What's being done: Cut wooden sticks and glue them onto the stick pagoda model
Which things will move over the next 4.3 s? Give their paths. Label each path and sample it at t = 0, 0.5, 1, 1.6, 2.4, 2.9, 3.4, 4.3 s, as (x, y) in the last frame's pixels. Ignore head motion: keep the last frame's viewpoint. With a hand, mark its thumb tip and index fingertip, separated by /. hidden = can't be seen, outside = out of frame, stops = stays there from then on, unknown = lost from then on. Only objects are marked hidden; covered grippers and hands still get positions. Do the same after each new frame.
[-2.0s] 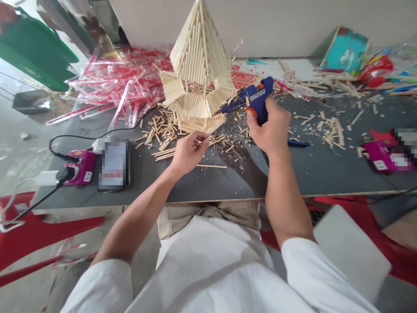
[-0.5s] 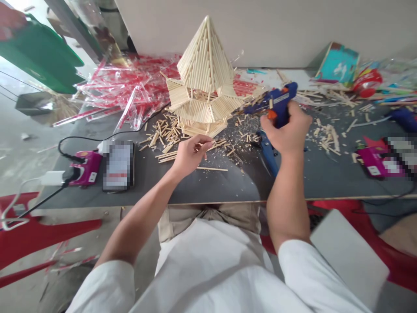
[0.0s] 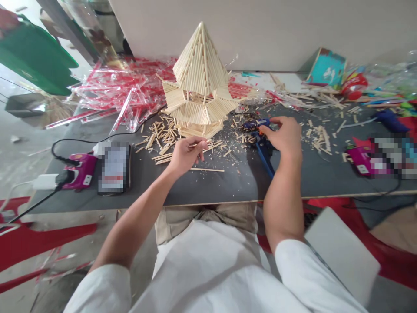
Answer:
short wooden stick piece: (206, 142) (207, 143) (208, 142) (210, 142) (210, 141) (216, 124) (211, 118) (211, 123)
left hand: (209, 142)/(208, 145) (210, 143)/(209, 150) (208, 145)/(207, 146) (209, 147)/(208, 149) (206, 147)/(211, 142) (208, 146)/(208, 146) (207, 150)/(209, 150) (207, 151)/(210, 151)
right hand: (260, 126)/(268, 120) (209, 146)/(208, 142) (211, 145)/(207, 141) (212, 143)/(207, 142) (211, 147)/(211, 142) (217, 127)/(218, 124) (217, 120)/(211, 114) (213, 126)/(208, 120)

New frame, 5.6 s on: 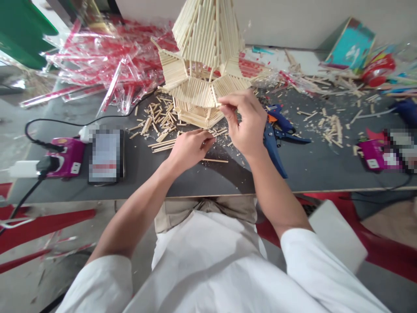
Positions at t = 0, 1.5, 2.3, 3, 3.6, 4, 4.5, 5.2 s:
right hand: (224, 109)/(217, 102) (216, 116)/(218, 99) (211, 118)/(215, 102) (222, 114)/(225, 88) (230, 108)/(218, 98) (231, 106)/(228, 84) (225, 106)/(224, 87) (226, 106)/(230, 87)

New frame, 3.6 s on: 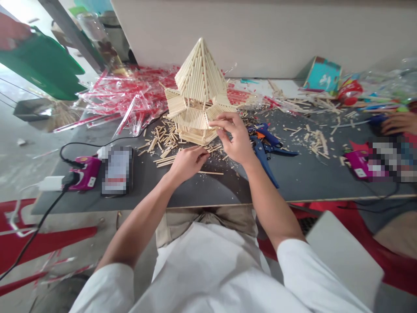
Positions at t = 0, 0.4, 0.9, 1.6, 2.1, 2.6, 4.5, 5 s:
left hand: (207, 155)/(209, 156) (207, 155)/(208, 157) (208, 156)/(209, 156) (208, 156)/(209, 157) (208, 156)/(209, 157) (208, 155)/(208, 156) (202, 116)/(204, 114) (183, 110)/(185, 110)
right hand: (220, 130)/(209, 123) (220, 129)/(217, 114) (216, 129)/(213, 115) (216, 128)/(218, 115) (219, 132)/(220, 119) (219, 137)/(225, 139) (219, 139)/(219, 139) (217, 138)/(221, 139)

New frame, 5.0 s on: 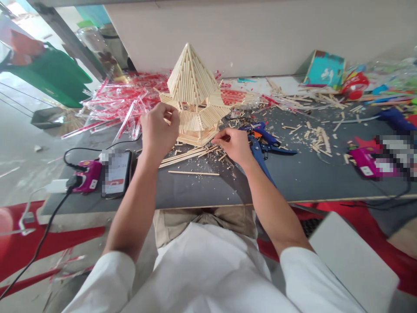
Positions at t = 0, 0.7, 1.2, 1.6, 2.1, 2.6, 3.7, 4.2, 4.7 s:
left hand: (174, 113)/(176, 114) (187, 106)/(184, 107) (181, 114)/(184, 120) (180, 139)/(182, 141) (179, 117)/(180, 120) (189, 140)/(189, 142) (194, 140)/(195, 111) (195, 137)/(197, 113) (196, 133)/(194, 108)
right hand: (210, 139)/(214, 140) (215, 132)/(220, 136) (212, 136)/(220, 138) (216, 135)/(216, 136) (214, 136)/(217, 137) (217, 133)/(218, 135) (216, 124)/(214, 121) (223, 131)/(219, 131) (223, 132)/(217, 133)

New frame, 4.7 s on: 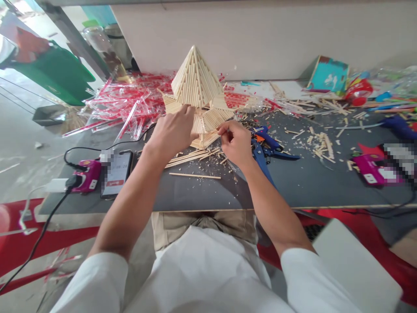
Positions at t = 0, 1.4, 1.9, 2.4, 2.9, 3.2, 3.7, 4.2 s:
left hand: (199, 136)/(197, 110) (199, 138)/(198, 113) (201, 147)/(199, 115) (215, 219)/(219, 198) (195, 142)/(192, 120) (200, 136)/(197, 110) (201, 136)/(199, 112) (202, 136)/(202, 109)
right hand: (227, 135)/(220, 136) (223, 138)/(215, 139) (223, 138)/(216, 140) (222, 137)/(216, 140) (222, 137)/(215, 139) (222, 138)/(215, 139) (221, 139)/(214, 140) (229, 124)/(218, 120)

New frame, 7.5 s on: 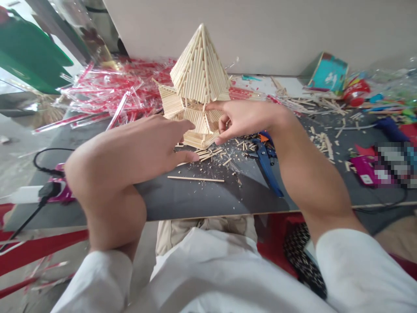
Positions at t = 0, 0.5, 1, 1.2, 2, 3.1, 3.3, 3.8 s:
right hand: (214, 145)/(203, 117) (234, 147)/(237, 144) (215, 158)/(215, 159) (215, 154)/(214, 155) (213, 158)/(215, 159) (220, 152)/(221, 153) (224, 146)/(220, 150) (224, 145)/(224, 149)

